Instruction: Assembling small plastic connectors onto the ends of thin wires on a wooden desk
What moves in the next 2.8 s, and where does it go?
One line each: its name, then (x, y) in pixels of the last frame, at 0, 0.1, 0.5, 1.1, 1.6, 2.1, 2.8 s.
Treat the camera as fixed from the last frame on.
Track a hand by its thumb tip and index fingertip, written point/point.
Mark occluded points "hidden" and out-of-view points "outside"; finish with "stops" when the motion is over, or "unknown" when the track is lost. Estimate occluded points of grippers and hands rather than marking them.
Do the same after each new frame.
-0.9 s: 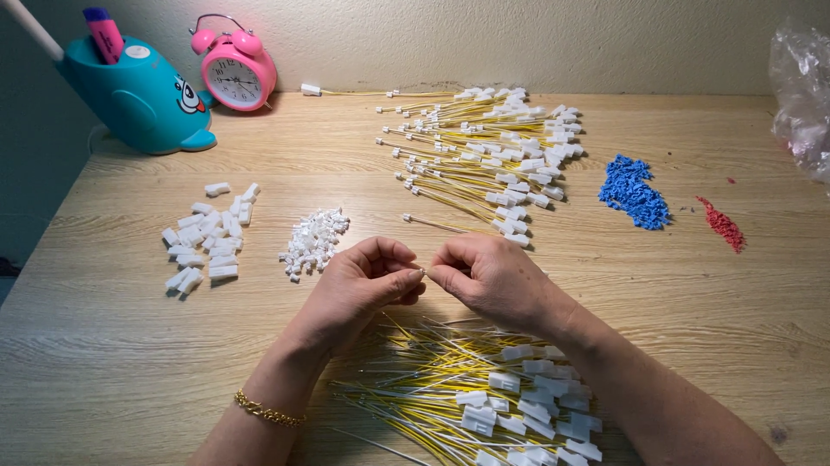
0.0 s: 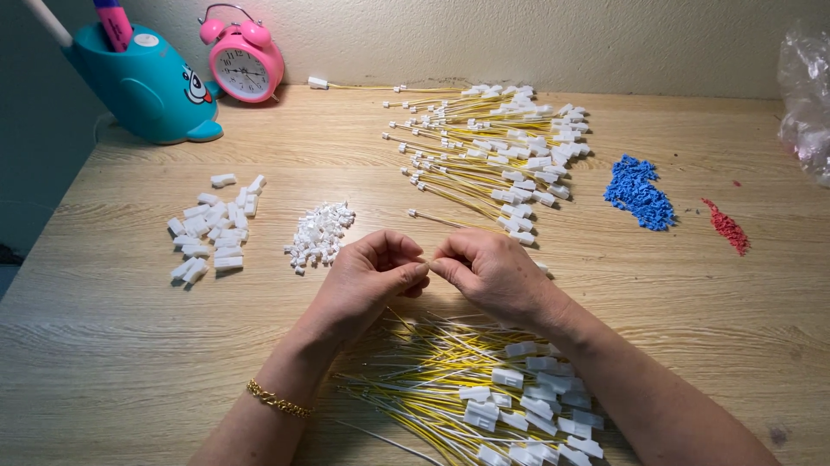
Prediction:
yellow wire with white connectors: (431, 264) (429, 259) (430, 257) (456, 246) (475, 251) stops
yellow and white wire pair with white connector: hidden hidden hidden hidden (534, 320) (553, 273) (594, 236)
left hand: (429, 269)/(421, 253) (425, 264)/(416, 245) (420, 258)/(413, 240) (410, 248)/(411, 226) (490, 347)/(489, 318) (495, 357)/(491, 358) (495, 354)/(472, 328)
right hand: (432, 260)/(441, 270) (432, 257)/(436, 265) (437, 261)/(437, 267) (466, 250)/(465, 249) (562, 324)/(570, 323) (591, 265)/(588, 259) (668, 228)/(647, 209)

